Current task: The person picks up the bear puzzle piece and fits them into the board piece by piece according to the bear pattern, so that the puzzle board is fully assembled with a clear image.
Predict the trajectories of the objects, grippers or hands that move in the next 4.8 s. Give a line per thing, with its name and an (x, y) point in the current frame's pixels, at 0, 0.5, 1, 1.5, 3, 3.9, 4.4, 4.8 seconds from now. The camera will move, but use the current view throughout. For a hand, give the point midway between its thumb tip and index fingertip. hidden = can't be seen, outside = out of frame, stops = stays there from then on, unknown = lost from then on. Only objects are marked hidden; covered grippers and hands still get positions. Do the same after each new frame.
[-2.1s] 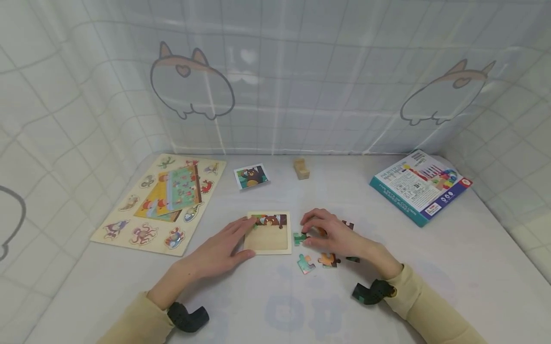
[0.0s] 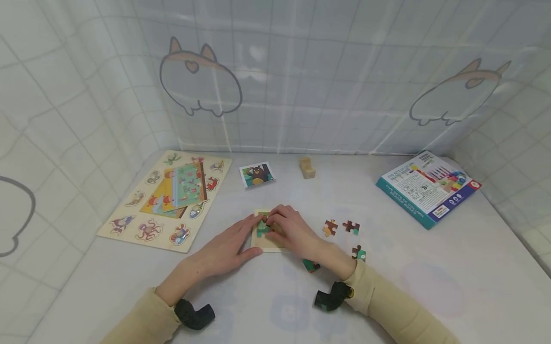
right hand: (258, 233) (258, 232) (260, 232) (271, 221) (281, 216) (328, 230) stops

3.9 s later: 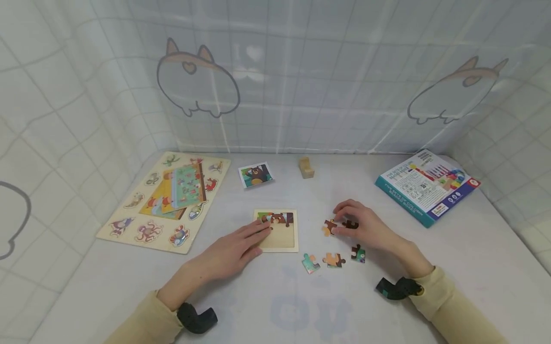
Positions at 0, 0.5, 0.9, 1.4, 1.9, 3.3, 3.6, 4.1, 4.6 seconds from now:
brown and orange center puzzle piece: (330, 227) (330, 226) (330, 225) (330, 224) (330, 224) (289, 217) (277, 217) (274, 224) (274, 226)
right hand: (328, 229) (327, 230) (327, 228) (327, 227) (328, 227) (286, 218) (275, 218) (272, 226) (272, 229)

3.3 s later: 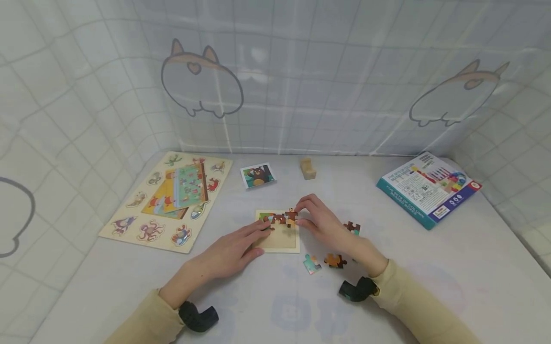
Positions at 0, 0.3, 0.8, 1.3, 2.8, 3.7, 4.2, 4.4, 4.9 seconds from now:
brown and orange center puzzle piece: (291, 218) (279, 217) (276, 224) (276, 227) (277, 229) stops
right hand: (288, 218) (277, 218) (274, 226) (274, 229) (273, 232) (274, 233) (273, 231) (273, 232) (301, 219)

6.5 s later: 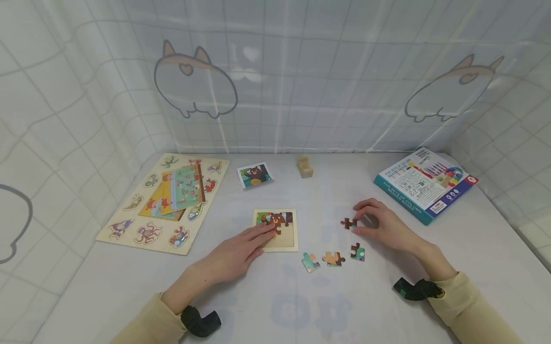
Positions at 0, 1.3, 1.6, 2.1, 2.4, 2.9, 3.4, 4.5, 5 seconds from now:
dark brown puzzle piece with teal corner: (350, 224) (349, 219) (343, 218) (308, 217) (294, 217) (289, 220) (287, 226) stops
right hand: (349, 229) (350, 223) (342, 221) (306, 220) (295, 220) (287, 226) (284, 230) stops

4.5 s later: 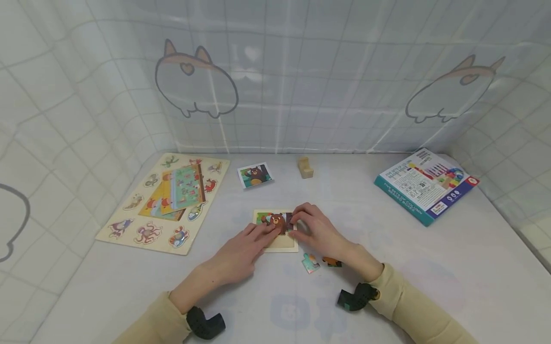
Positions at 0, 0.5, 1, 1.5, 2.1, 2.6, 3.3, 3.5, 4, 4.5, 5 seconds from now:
left hand: (263, 242) (263, 242) (264, 246) (263, 246) (264, 246) (264, 245) (269, 238) (269, 238) (270, 237) (254, 239) (253, 239)
right hand: (284, 232) (284, 232) (284, 232) (284, 232) (283, 232) (295, 238) (304, 267) (303, 267) (304, 266) (304, 264) (303, 260)

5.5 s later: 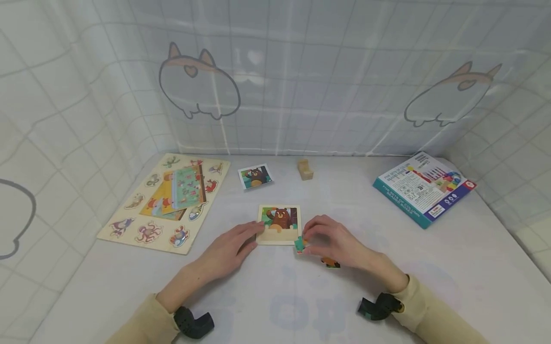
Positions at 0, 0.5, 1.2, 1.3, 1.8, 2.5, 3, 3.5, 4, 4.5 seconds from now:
teal and orange corner puzzle piece: (301, 245) (272, 234) (269, 231) (269, 231) (268, 232) (267, 232) (267, 233) stops
right hand: (298, 250) (267, 241) (263, 238) (263, 238) (265, 236) (263, 237) (264, 235) (271, 230) (270, 229) (274, 225)

